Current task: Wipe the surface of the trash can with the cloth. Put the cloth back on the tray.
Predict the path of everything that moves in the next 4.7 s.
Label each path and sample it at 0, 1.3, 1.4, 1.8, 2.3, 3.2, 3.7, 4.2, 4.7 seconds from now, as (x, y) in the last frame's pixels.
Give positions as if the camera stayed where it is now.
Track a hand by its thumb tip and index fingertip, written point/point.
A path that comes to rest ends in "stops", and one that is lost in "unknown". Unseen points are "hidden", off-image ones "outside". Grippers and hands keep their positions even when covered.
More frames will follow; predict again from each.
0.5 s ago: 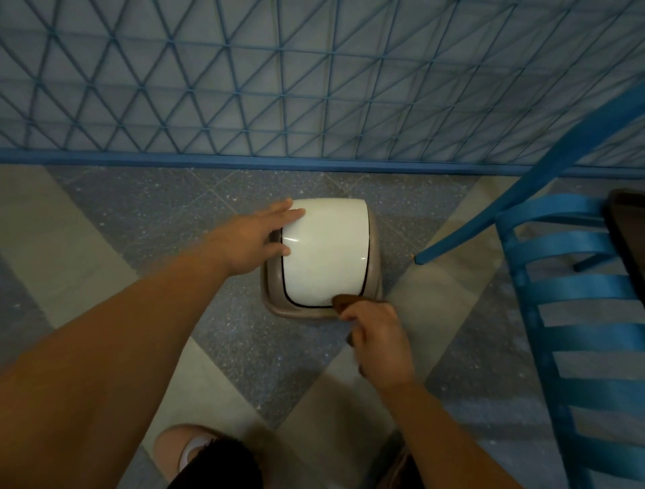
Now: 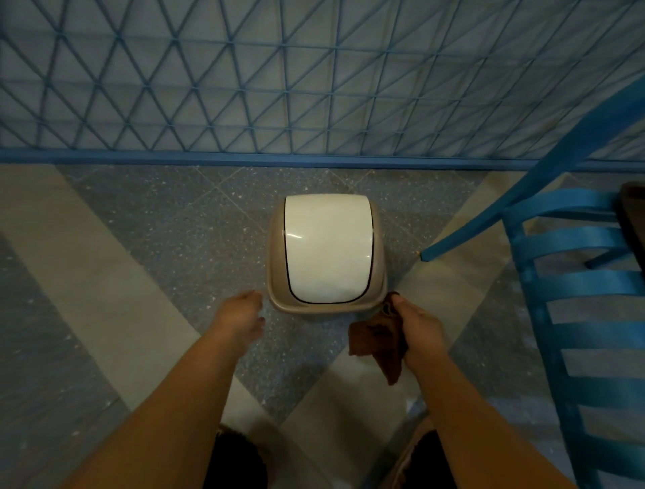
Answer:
brown cloth: (380, 338) (371, 319) (369, 301) (341, 248) (390, 259) outside outside outside outside
left hand: (261, 291)/(260, 293) (359, 298)/(365, 297) (361, 294)/(356, 277) (340, 242)/(319, 228) (351, 211)/(337, 215) outside outside outside outside
right hand: (393, 300)/(387, 300) (389, 289)/(389, 261) (401, 268)/(388, 244) (354, 277)/(388, 212) (440, 221)/(424, 191) outside outside outside outside

